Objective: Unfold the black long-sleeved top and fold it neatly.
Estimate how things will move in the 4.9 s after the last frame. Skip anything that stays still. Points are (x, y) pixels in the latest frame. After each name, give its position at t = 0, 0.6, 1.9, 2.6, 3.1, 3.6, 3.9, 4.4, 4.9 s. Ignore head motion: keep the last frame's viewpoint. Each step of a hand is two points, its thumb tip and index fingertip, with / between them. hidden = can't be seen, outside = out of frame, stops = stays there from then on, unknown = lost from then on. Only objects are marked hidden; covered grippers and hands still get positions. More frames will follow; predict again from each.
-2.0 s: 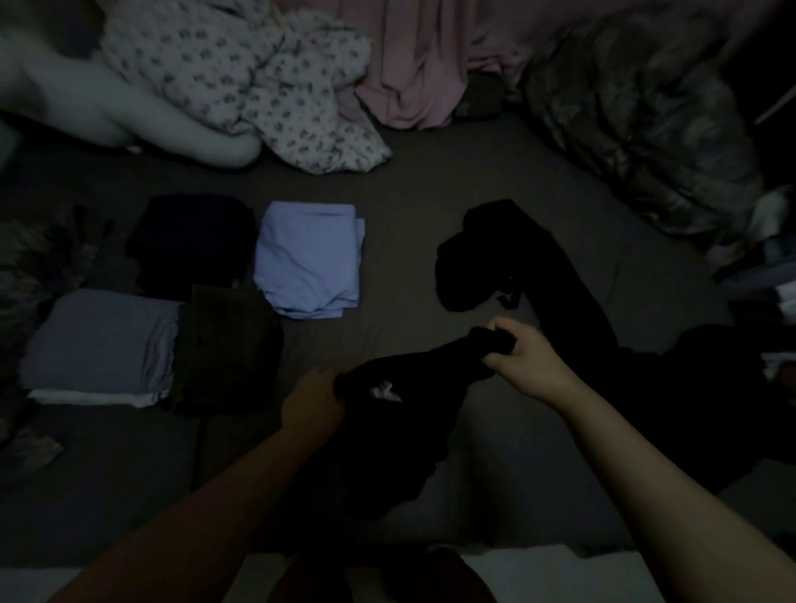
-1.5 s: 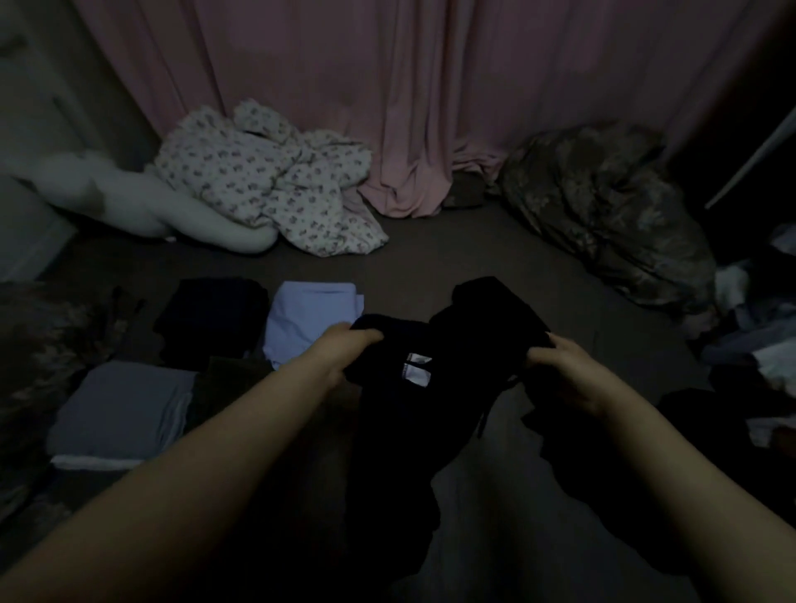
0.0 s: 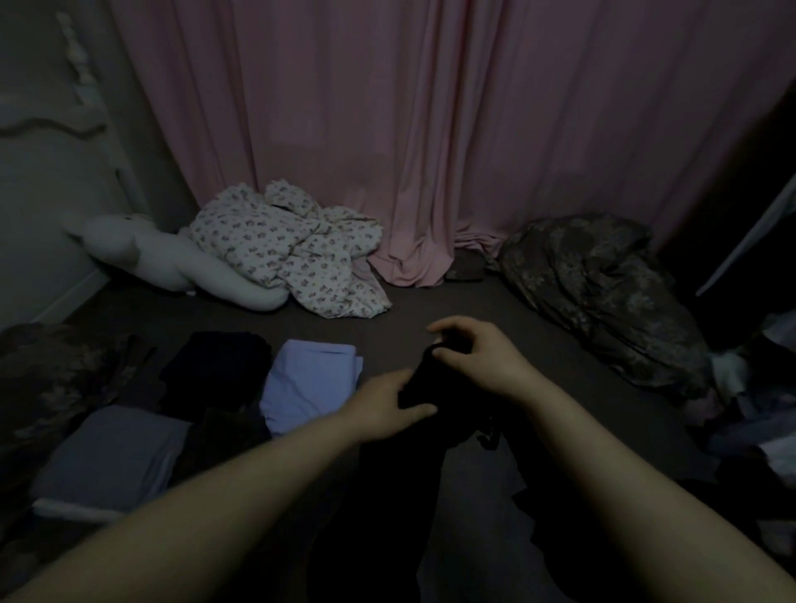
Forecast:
black long-sleeved top: (396, 466) (381, 425) (426, 169) (404, 378) (384, 506) (363, 551) (371, 534) (387, 477) (387, 466)
left hand: (433, 406)/(423, 381) (363, 276)/(390, 260) (293, 12)/outside (281, 381)/(287, 386) unknown
right hand: (435, 353)/(427, 333) (484, 407)/(512, 366) (605, 9)/outside (532, 397)/(521, 392) outside outside outside (478, 564)/(469, 556) (471, 552)/(473, 543)

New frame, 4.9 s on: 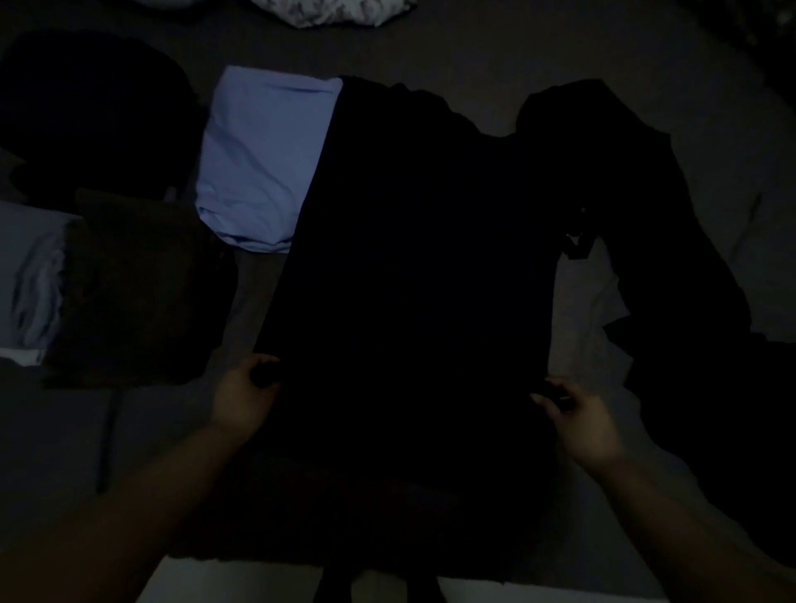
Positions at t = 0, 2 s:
black long-sleeved top: (413, 286) (444, 351)
left hand: (273, 388)/(271, 369) (316, 330)/(297, 323)
right hand: (539, 403)/(542, 391) (593, 362)/(594, 372)

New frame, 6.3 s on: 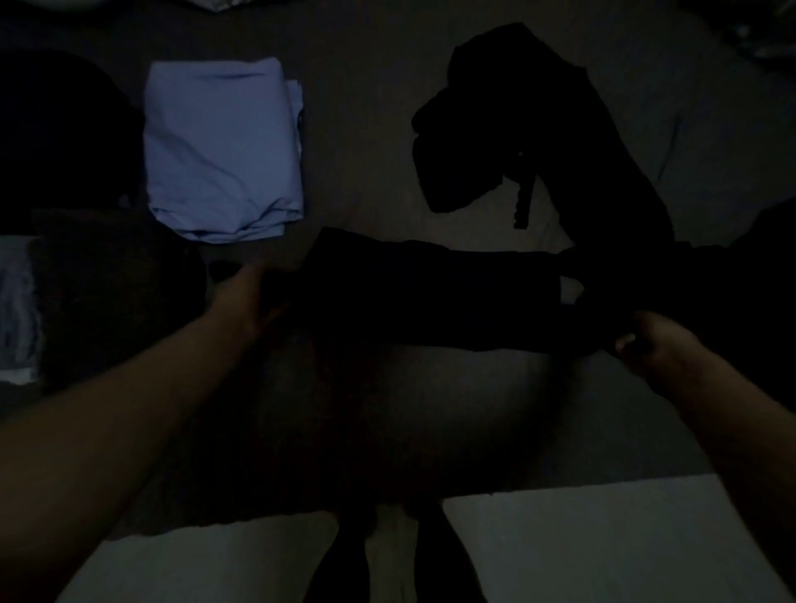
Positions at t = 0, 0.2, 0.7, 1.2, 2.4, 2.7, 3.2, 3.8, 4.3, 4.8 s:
black long-sleeved top: (435, 298) (442, 259) (427, 253) (432, 327) (428, 384) (400, 382) (392, 354) (336, 352) (331, 362) (334, 364)
left hand: (274, 268)/(284, 270) (294, 193)/(311, 200) (358, 270)/(369, 273) (319, 351)/(323, 345) (262, 338)/(269, 311) (255, 326)/(261, 308) (398, 388)/(390, 354) (404, 379)/(393, 354) (352, 383)/(331, 373) (335, 377)/(318, 350)
right hand: (620, 316)/(606, 308) (621, 244)/(602, 246) (514, 273)/(508, 284) (524, 383)/(519, 379) (588, 395)/(583, 400) (546, 332)/(535, 325) (505, 342)/(541, 357) (386, 329)/(393, 293) (377, 440)/(365, 402) (397, 355)/(410, 348)

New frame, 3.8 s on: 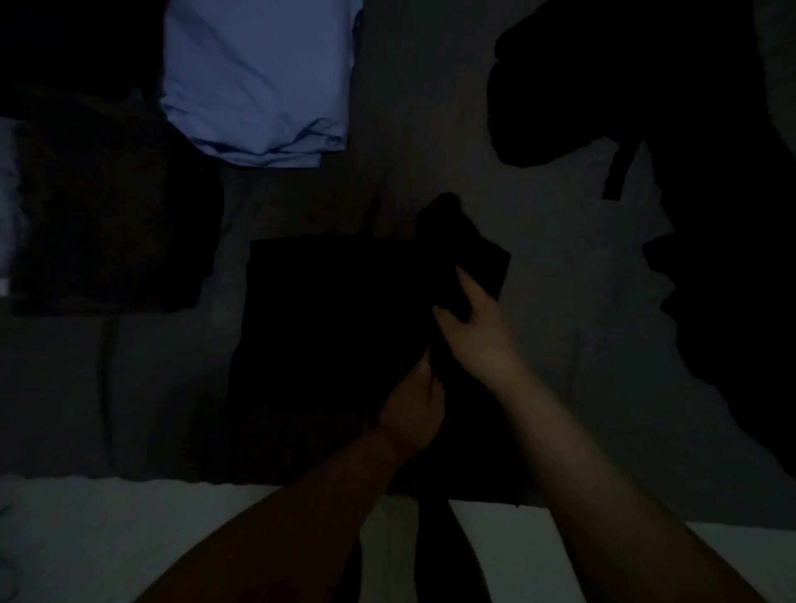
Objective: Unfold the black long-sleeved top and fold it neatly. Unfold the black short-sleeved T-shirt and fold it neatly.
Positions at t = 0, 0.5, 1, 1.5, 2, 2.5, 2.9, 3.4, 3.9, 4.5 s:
black long-sleeved top: (367, 317) (367, 327) (371, 330) (373, 322) (381, 324) (363, 325) (349, 339) (117, 188) (142, 200) (140, 216)
left hand: (445, 363)/(433, 330) (378, 357)/(353, 340) (359, 346)/(344, 311) (390, 340)/(388, 314) (364, 368)/(376, 364) (333, 347)/(306, 339) (306, 362)/(304, 349) outside (64, 174)/(75, 137) (171, 212)/(148, 160)
right hand: (435, 299)/(448, 256) (398, 427)/(389, 379) (439, 333)/(453, 327) (458, 311)/(467, 301) (370, 307)/(402, 272) (362, 318)/(380, 325) (326, 347)/(331, 340) (30, 202)/(44, 159) (123, 219)/(148, 186) (202, 264)/(232, 239)

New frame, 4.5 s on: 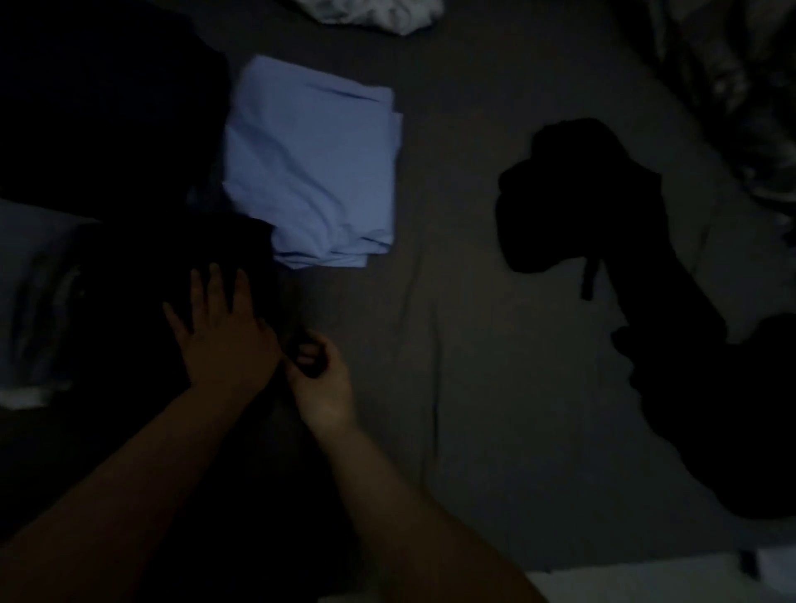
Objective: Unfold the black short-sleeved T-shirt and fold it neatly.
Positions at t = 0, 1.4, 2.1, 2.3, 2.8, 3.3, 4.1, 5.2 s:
black short-sleeved T-shirt: (609, 236) (634, 270) (579, 376) (544, 391) (546, 376) (536, 342) (616, 351) (629, 396)
left hand: (259, 318)/(238, 268) (521, 391)/(486, 335) (455, 414)/(437, 404) (412, 446)/(398, 439) (456, 330)/(441, 327) (499, 281)/(510, 287) (516, 330)/(505, 324) (589, 353)/(574, 312)
right hand: (282, 366)/(303, 338) (585, 349)/(574, 320) (522, 449)/(507, 430) (529, 422)/(527, 393) (543, 367)/(550, 360) (568, 286)/(559, 284) (650, 356)/(656, 349) (650, 352)/(634, 356)

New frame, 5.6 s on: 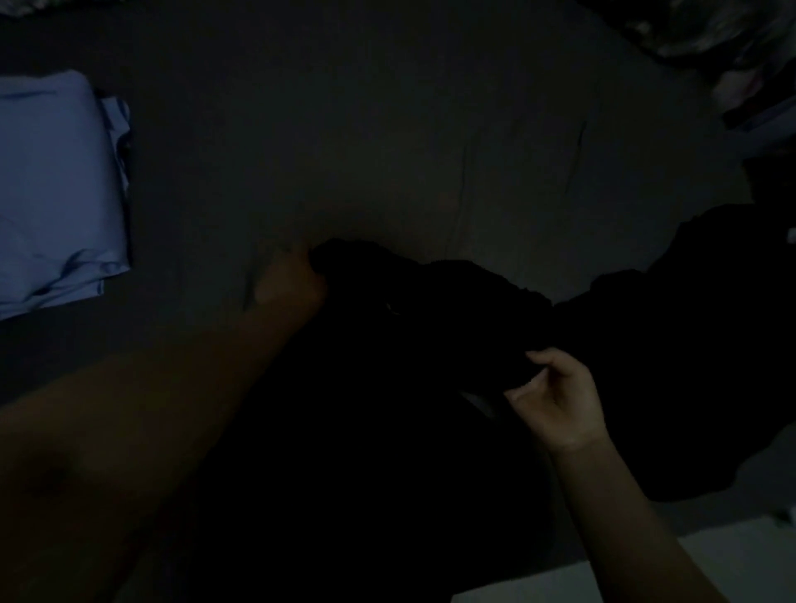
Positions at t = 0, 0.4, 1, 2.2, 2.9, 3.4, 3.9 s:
black short-sleeved T-shirt: (398, 404) (374, 420) (343, 487) hidden hidden hidden hidden
left hand: (317, 269)/(306, 255) (317, 259)/(315, 246) (75, 83)/(54, 96) unknown
right hand: (525, 353)/(501, 315) (429, 355)/(446, 296) (603, 232)/(589, 197) unknown

